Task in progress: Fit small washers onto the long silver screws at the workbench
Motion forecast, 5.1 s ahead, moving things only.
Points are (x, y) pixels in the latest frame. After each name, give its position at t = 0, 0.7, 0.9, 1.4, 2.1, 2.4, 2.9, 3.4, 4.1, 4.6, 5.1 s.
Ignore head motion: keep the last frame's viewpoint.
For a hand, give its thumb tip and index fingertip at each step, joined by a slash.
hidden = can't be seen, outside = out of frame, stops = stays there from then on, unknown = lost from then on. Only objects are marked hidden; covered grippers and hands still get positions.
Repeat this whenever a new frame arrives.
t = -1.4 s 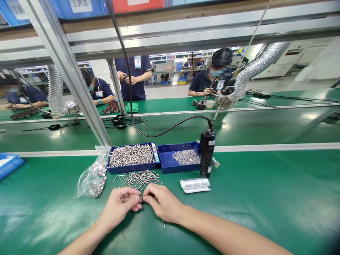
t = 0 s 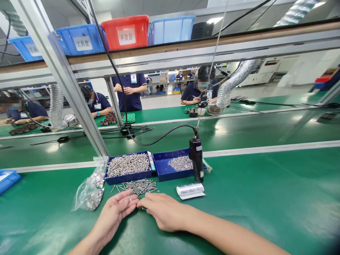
long silver screw: (143, 208) (137, 203) (137, 203) (137, 202) (137, 204) (138, 204) (137, 203) hidden hidden hidden hidden
long silver screw: hidden hidden hidden hidden hidden hidden hidden hidden hidden (136, 220) (137, 202)
long silver screw: hidden hidden hidden hidden hidden hidden hidden hidden hidden (141, 224) (136, 213)
left hand: (132, 198)/(132, 190) (135, 201)/(136, 193) (135, 201)/(136, 193) (134, 201)/(135, 191) (133, 210)/(137, 195) (131, 206)/(133, 190) (133, 196)/(134, 188) (128, 195)/(126, 187) (123, 189)/(120, 184) (132, 198)/(129, 193) (136, 199)/(132, 194)
right hand: (152, 213)/(141, 209) (139, 206)/(134, 203) (139, 205)/(136, 204) (141, 206)/(141, 211) (137, 212)/(139, 215) (138, 211)/(139, 213) (141, 207)/(142, 203) (150, 167)/(146, 166) (140, 162)/(137, 165) (143, 216)/(140, 220) (140, 205)/(139, 208)

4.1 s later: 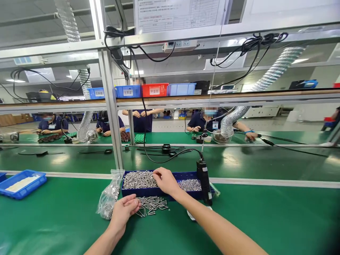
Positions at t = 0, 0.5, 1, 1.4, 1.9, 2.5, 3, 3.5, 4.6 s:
long silver screw: hidden (151, 232) (152, 215) (152, 215) (152, 216) hidden hidden hidden hidden
long silver screw: hidden (156, 235) (152, 223) (152, 223) (152, 223) (152, 223) (153, 221) (154, 219) (155, 211)
left hand: (140, 200)/(136, 196) (149, 208)/(144, 206) (152, 210)/(146, 208) (151, 208)/(146, 205) (148, 215)/(150, 210) (139, 206)/(139, 210) (122, 201)/(123, 205) (131, 209)/(134, 215) (152, 209)/(150, 214)
right hand: (156, 177)/(153, 180) (157, 229)/(154, 233) (155, 217)/(154, 220) (155, 219)/(154, 223) (154, 222)/(154, 216) (158, 233)/(151, 229) (166, 240)/(150, 229) (157, 224)/(157, 227) (154, 216)/(154, 217)

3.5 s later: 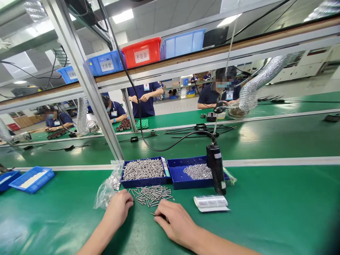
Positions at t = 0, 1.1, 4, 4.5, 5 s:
long silver screw: hidden hidden hidden (158, 226) (159, 214)
left hand: (130, 202)/(133, 208) (150, 205)/(149, 209) unknown
right hand: (158, 218)/(158, 221) (153, 211)/(153, 212) (148, 191)/(145, 190) (162, 231)/(161, 227) (164, 215)/(160, 216)

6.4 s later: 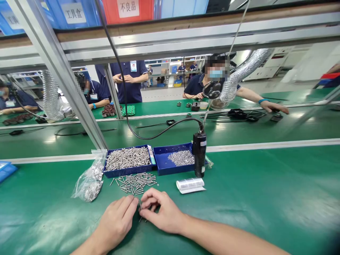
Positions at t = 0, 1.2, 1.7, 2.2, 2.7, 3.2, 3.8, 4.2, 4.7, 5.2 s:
long silver screw: (140, 220) (140, 220) (142, 199) (139, 199) (140, 199) (140, 203) hidden hidden hidden hidden
long silver screw: (148, 218) (148, 218) (148, 218) (148, 218) (148, 218) (148, 218) (145, 208) (143, 202) (142, 204) (143, 208)
left hand: (129, 207)/(139, 202) (136, 195)/(135, 205) (138, 195)/(136, 206) (137, 194)/(136, 204) (138, 196)/(135, 207) (138, 201)/(140, 207) (138, 195)/(137, 198) (140, 199)/(141, 202) (137, 207)/(146, 202) (140, 207)/(142, 212)
right hand: (141, 213)/(142, 204) (149, 210)/(142, 207) (144, 195)/(143, 194) (143, 200)/(141, 200) (144, 200)/(142, 201) (142, 207)/(139, 203) (177, 247)/(184, 247) (145, 205)/(147, 207) (143, 208)/(145, 204) (144, 209)/(144, 208)

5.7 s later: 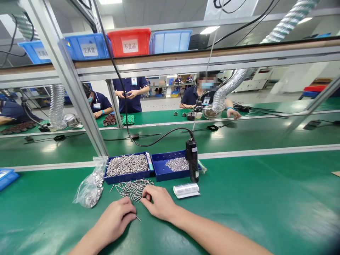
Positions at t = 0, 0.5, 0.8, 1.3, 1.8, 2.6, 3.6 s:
long silver screw: hidden (139, 210) (138, 205) (138, 205) (138, 205) (138, 203) (139, 210)
left hand: (133, 213)/(135, 220) (89, 183)/(93, 182) (85, 197)/(88, 197) (89, 195)/(87, 199) (84, 192)/(88, 195) (135, 197)/(133, 204) (140, 211)/(136, 218)
right hand: (144, 200)/(144, 200) (144, 213)/(138, 212) (145, 205)/(139, 206) (145, 205)/(140, 206) (146, 206)/(140, 205) (141, 201)/(139, 202) (141, 208)/(142, 213)

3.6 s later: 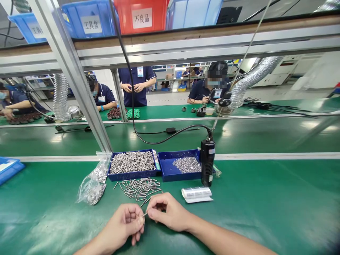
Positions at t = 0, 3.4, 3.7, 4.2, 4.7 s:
long silver screw: hidden hidden (146, 216) (145, 209) (144, 207)
left hand: (147, 217)/(141, 223) (141, 204)/(138, 211) (142, 202)/(139, 212) (142, 203)/(140, 213) (142, 200)/(140, 213)
right hand: (148, 213)/(147, 217) (148, 240)/(148, 234) (151, 236)/(148, 227) (149, 207)/(149, 209) (148, 210)/(147, 212)

